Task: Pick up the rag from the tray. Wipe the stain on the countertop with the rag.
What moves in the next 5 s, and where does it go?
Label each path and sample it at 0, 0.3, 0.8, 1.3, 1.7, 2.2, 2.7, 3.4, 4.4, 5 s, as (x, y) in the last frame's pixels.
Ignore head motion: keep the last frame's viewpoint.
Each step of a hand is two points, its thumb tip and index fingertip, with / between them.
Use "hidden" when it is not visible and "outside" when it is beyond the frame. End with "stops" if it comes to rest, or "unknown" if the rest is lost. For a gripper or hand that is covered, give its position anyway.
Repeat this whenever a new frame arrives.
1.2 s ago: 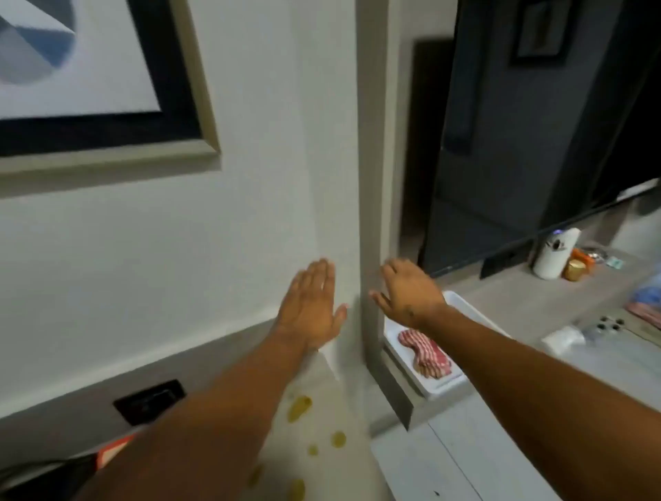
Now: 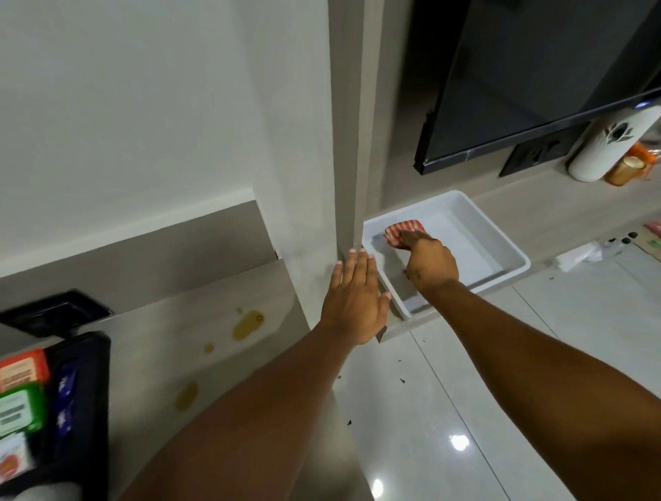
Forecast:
red and white checkered rag: (406, 233) (339, 324) outside (264, 378) (267, 367) (238, 307) (194, 308) (158, 404) (248, 429) (240, 336)
left hand: (388, 289)/(371, 254) (328, 368)/(306, 318) outside outside outside outside outside outside outside outside
right hand: (410, 262)/(409, 239) (354, 371)/(346, 320) outside/(247, 482) (277, 391)/(285, 349) (274, 377)/(288, 343) (242, 311)/(259, 284) (198, 316)/(214, 288) (161, 440)/(170, 389) (234, 454)/(260, 401) (234, 345)/(258, 312)

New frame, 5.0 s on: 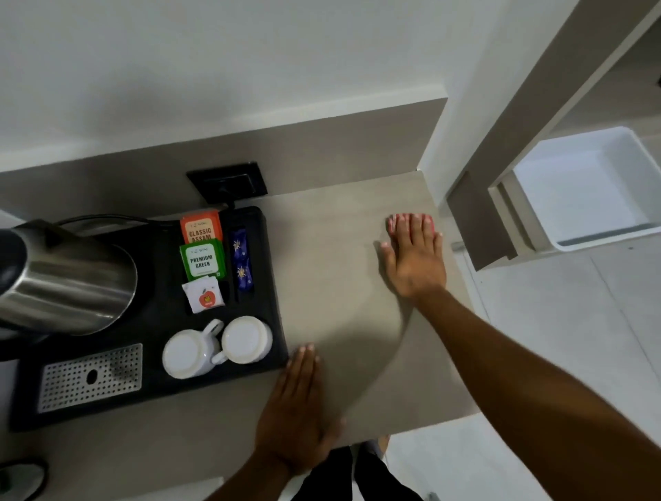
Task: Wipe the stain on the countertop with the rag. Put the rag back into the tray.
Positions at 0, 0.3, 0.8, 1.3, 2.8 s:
red and white checkered rag: (411, 232) (332, 219) (354, 213) (453, 319) (552, 187)
left hand: (340, 416)/(316, 359) (338, 418)/(313, 363) (338, 417)/(312, 367) (338, 409)/(315, 356) (556, 212)/(534, 177)
right hand: (388, 242)/(406, 217) (311, 242)/(322, 213) (334, 230)/(346, 205) (438, 336)/(448, 307) (530, 196)/(542, 173)

